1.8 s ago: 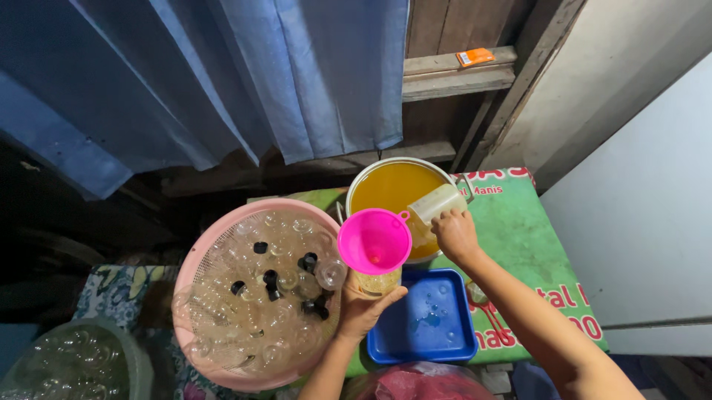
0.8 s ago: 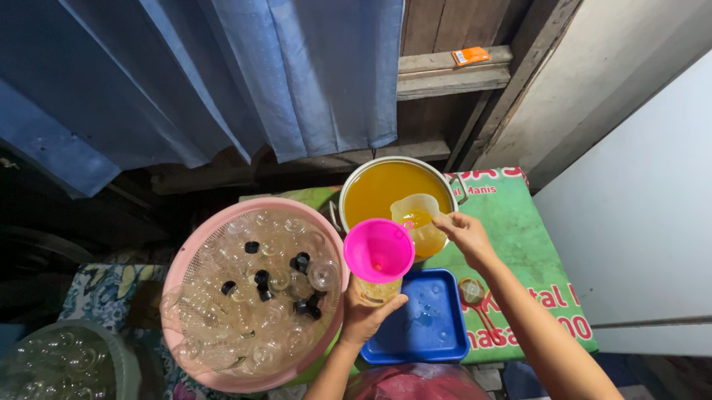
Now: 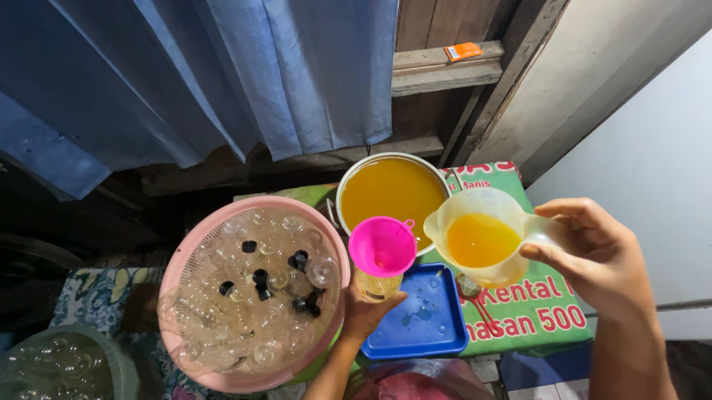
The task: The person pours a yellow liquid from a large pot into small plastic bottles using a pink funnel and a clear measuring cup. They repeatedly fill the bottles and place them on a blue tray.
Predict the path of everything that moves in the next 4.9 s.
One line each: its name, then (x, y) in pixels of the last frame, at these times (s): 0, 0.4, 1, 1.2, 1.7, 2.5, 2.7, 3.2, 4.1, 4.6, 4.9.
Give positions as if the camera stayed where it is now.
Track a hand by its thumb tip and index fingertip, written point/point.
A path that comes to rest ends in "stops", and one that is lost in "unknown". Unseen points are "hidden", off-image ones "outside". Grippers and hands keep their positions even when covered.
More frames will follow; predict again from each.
pink plastic funnel: (383, 247) (391, 252) (395, 252) stops
clear measuring cup: (481, 236) (478, 257) stops
right hand: (535, 249)/(539, 216) (522, 273)/(529, 232) (511, 265)/(520, 225) (509, 264)/(517, 225) (509, 267)/(517, 226) (506, 273)/(513, 227) (504, 276)/(511, 228) (502, 273)/(509, 227) (501, 271)/(508, 228) stops

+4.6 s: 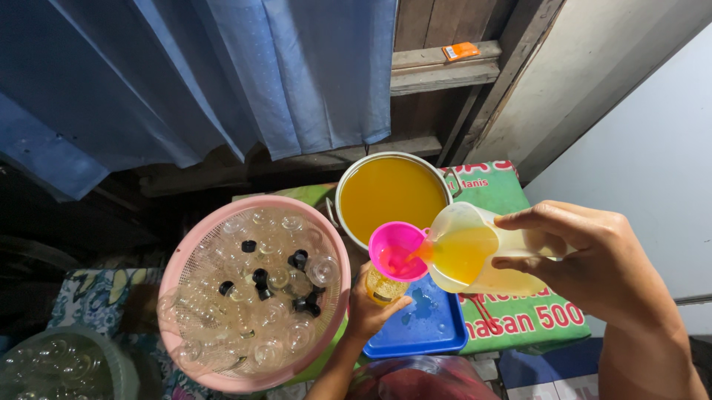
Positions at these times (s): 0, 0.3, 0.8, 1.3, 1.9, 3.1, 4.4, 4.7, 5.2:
right hand: (499, 266)/(503, 224) (498, 266)/(503, 224) (496, 267)/(501, 224) (490, 267)/(494, 227) (485, 264)/(489, 227) (482, 264)/(486, 225) (484, 269)/(483, 224) (483, 269)/(481, 227) (477, 271)/(476, 228)

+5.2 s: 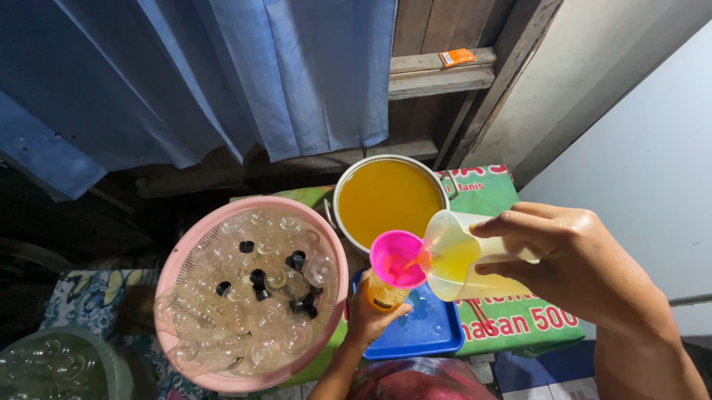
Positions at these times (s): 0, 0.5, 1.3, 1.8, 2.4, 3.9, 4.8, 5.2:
pink plastic funnel: (399, 259) (399, 261) (399, 263) (399, 265) (398, 265) (390, 282) (447, 266) (434, 287)
clear measuring cup: (467, 258) (466, 258) (463, 259) (460, 261) (456, 261) (414, 321) stops
small clear plastic bottle: (385, 294) (385, 295) (386, 297) (387, 299) (386, 300) (380, 315) (385, 298) (388, 298)
left hand: (411, 308)/(384, 268) (411, 308)/(384, 268) (411, 311)/(384, 272) (411, 313)/(386, 273) (412, 313)/(387, 273) (405, 323)/(381, 287) (405, 318)/(378, 281) (410, 320)/(384, 282)
right hand: (477, 271)/(476, 229) (473, 271)/(472, 229) (466, 271)/(460, 233) (460, 273)/(454, 235) (466, 271)/(455, 235) (433, 284)/(443, 265) (452, 282)/(456, 277) (434, 299)/(434, 294)

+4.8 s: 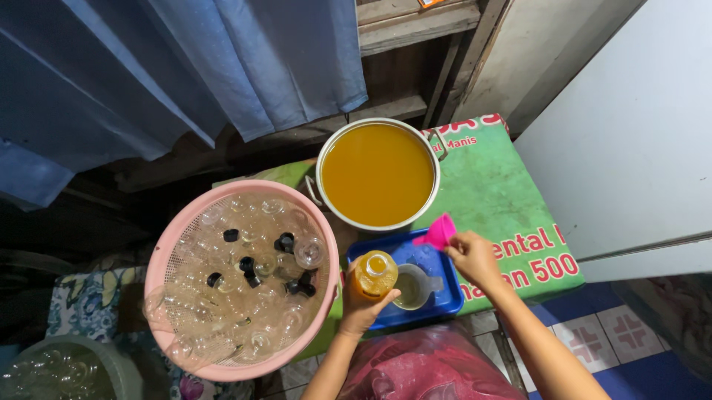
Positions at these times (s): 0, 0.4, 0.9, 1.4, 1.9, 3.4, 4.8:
pink plastic funnel: (439, 233) (430, 253) (426, 247) stops
small clear plastic bottle: (374, 277) (377, 277) (393, 272) (431, 252) (475, 198) (457, 202) (457, 202)
small clear plastic bottle: (308, 252) (308, 252) (308, 252) (308, 252) (308, 252) (305, 258) (332, 267)
left hand: (399, 293)/(368, 259) (403, 294)/(374, 259) (417, 288)/(395, 258) (433, 284)/(395, 231) (421, 271)/(399, 237) (311, 277)/(297, 268) (346, 282)/(310, 240)
right hand: (447, 248)/(451, 243) (432, 265)/(431, 260) (398, 288)/(393, 251) (427, 250)/(431, 230) (470, 199)/(475, 182) (349, 255)/(344, 234) (385, 265)/(381, 264)

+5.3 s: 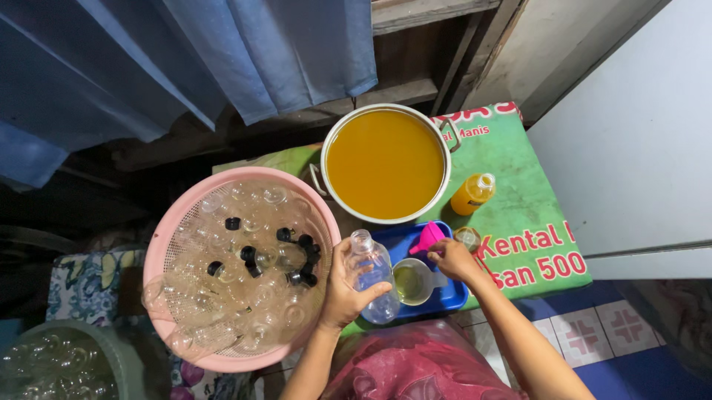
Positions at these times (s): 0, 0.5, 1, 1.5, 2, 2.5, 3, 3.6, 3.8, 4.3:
pink plastic funnel: (429, 238) (427, 213) (387, 242) (376, 251) (367, 248) (360, 240) (381, 247) (372, 244) stops
clear measuring cup: (413, 282) (413, 282) (413, 282) (413, 282) (412, 277) (427, 219) (411, 161) (407, 169) (406, 174) (394, 179)
small clear plastic bottle: (372, 278) (382, 277) (381, 282) (369, 288) (373, 278) (377, 270) (384, 270) (394, 271) (393, 272) (393, 277)
left hand: (388, 287)/(359, 238) (405, 292)/(385, 247) (405, 286)/(389, 249) (386, 273)/(378, 252) (378, 266)/(372, 247) (377, 259)/(371, 245) (387, 263)/(384, 249) (395, 261)/(391, 245) stops
right hand: (427, 254)/(428, 250) (445, 246)/(444, 236) (404, 286)/(403, 276) (437, 247)/(442, 240) (427, 278)/(436, 280) (456, 214)/(458, 227) (421, 169)/(424, 168) (411, 192)/(410, 189) (407, 195)/(408, 191) (412, 178)/(417, 180)

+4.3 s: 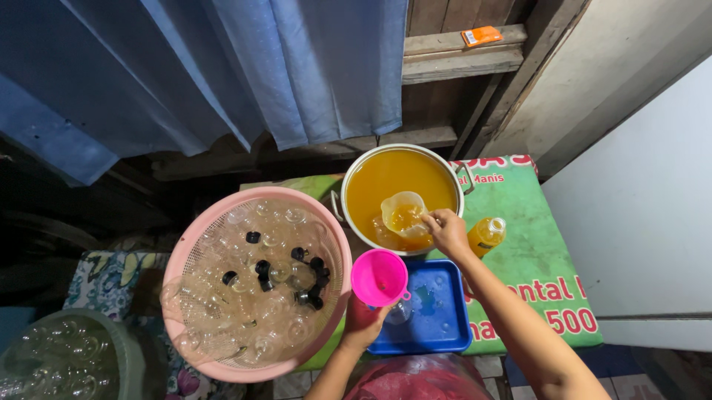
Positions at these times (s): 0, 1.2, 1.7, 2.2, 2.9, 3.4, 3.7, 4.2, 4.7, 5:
pink plastic funnel: (379, 278) (394, 276) (396, 265) (391, 258) (391, 257) (389, 257) (390, 257) (389, 257) (386, 259) (383, 260)
clear measuring cup: (406, 216) (453, 293) (450, 303) (440, 303) (441, 310) (437, 313) (434, 316) (427, 314) (448, 278) (460, 275)
small clear plastic bottle: (396, 311) (397, 310) (388, 304) (383, 296) (381, 295) stops
left hand: (398, 297)/(393, 280) (402, 300)/(391, 277) (400, 287)/(393, 266) (402, 282)/(394, 261) (406, 282)/(400, 263) (406, 282)/(398, 261) (406, 283)/(399, 263) (405, 282)/(398, 263) (398, 282)/(394, 265) (388, 276)/(384, 260)
right hand: (424, 217)/(428, 219) (506, 283)/(499, 284) (525, 276)/(521, 283) (498, 254)/(503, 257) (488, 253)/(495, 250) (483, 251)/(492, 251) (480, 249)/(489, 249) (474, 249)/(485, 251) (496, 242)/(499, 247) (489, 266)/(498, 281)

